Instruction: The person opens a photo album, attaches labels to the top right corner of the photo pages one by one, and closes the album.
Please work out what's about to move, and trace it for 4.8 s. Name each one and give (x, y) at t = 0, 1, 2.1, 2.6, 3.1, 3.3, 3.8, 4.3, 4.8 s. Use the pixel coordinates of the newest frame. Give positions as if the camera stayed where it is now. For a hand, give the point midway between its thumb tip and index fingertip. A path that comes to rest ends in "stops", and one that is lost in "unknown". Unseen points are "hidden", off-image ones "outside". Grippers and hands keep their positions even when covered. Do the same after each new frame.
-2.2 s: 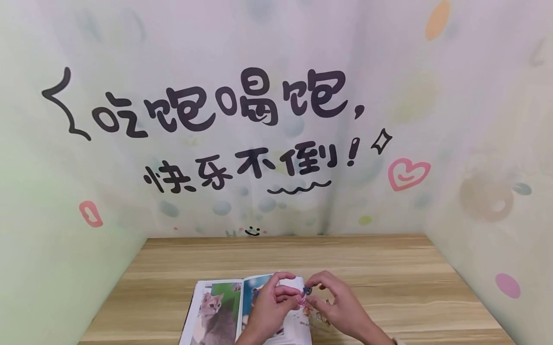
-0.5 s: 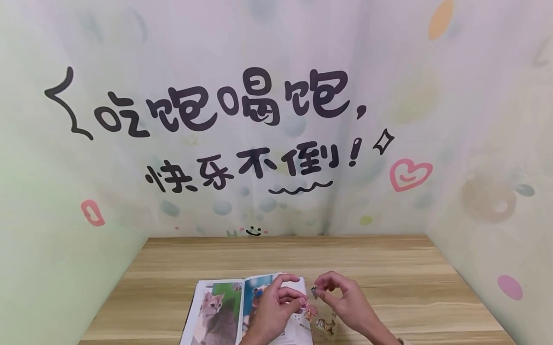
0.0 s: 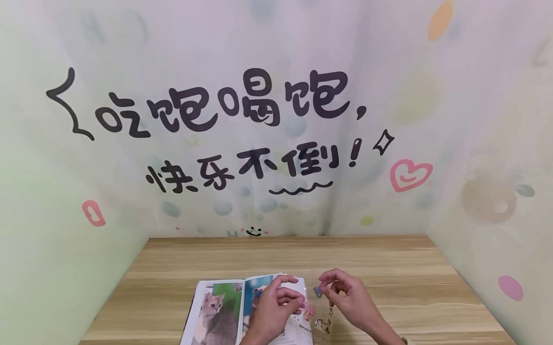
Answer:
clear sticker sheet: (316, 316) (315, 318) (334, 326) (338, 330) (338, 330) (337, 325) stops
left hand: (300, 289) (297, 293) (314, 303) (319, 307) (318, 305) (319, 303) (314, 293) (298, 291) (284, 296)
right hand: (318, 285) (326, 282) stops

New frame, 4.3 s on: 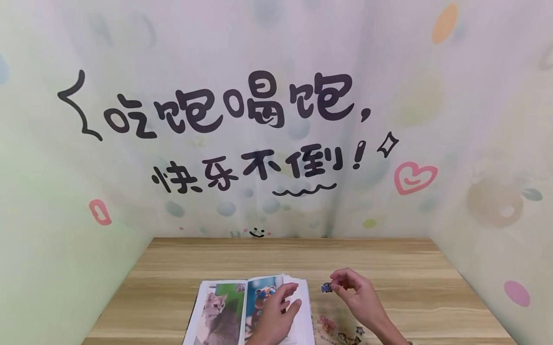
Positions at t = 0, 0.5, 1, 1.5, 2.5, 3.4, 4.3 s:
small blue sticker: (327, 287) (324, 288) (321, 289) (315, 290) (289, 287) (280, 281) (278, 283)
left hand: (300, 292) (287, 298) (282, 310) (285, 317) (286, 316) unknown
right hand: (330, 282) (327, 283) (323, 284) (318, 284) (291, 280) (279, 277) (277, 279)

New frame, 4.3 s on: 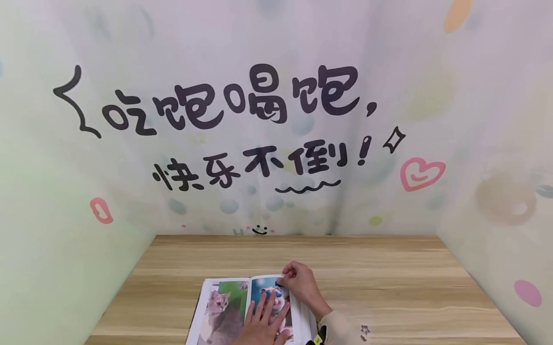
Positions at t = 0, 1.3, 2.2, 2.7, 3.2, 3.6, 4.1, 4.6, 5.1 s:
right hand: (280, 278) (279, 278) (283, 277) (287, 276) (288, 276) (292, 278) (296, 285) (291, 294) (291, 295)

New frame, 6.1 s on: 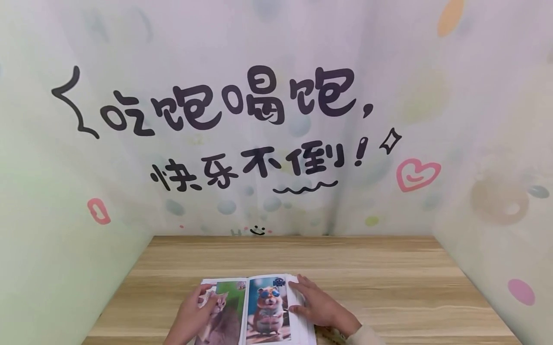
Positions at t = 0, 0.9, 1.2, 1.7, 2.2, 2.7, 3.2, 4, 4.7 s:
photo album: (249, 312) (249, 312) (249, 311) (249, 310) (250, 308) (255, 307) (268, 307) (276, 308) (278, 307)
left hand: (215, 290) (201, 294) (201, 293) (199, 286) (202, 280) (215, 276) (234, 273) (264, 275) (279, 279)

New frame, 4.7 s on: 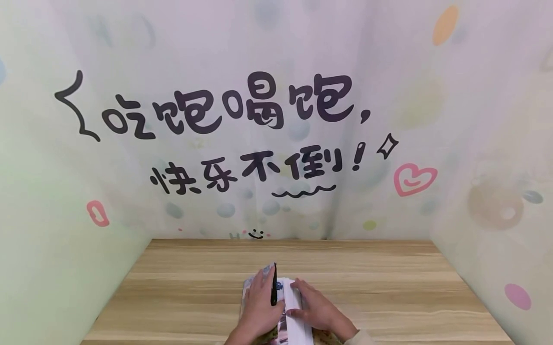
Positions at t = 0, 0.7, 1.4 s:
left hand: (277, 282) (289, 287) (289, 303)

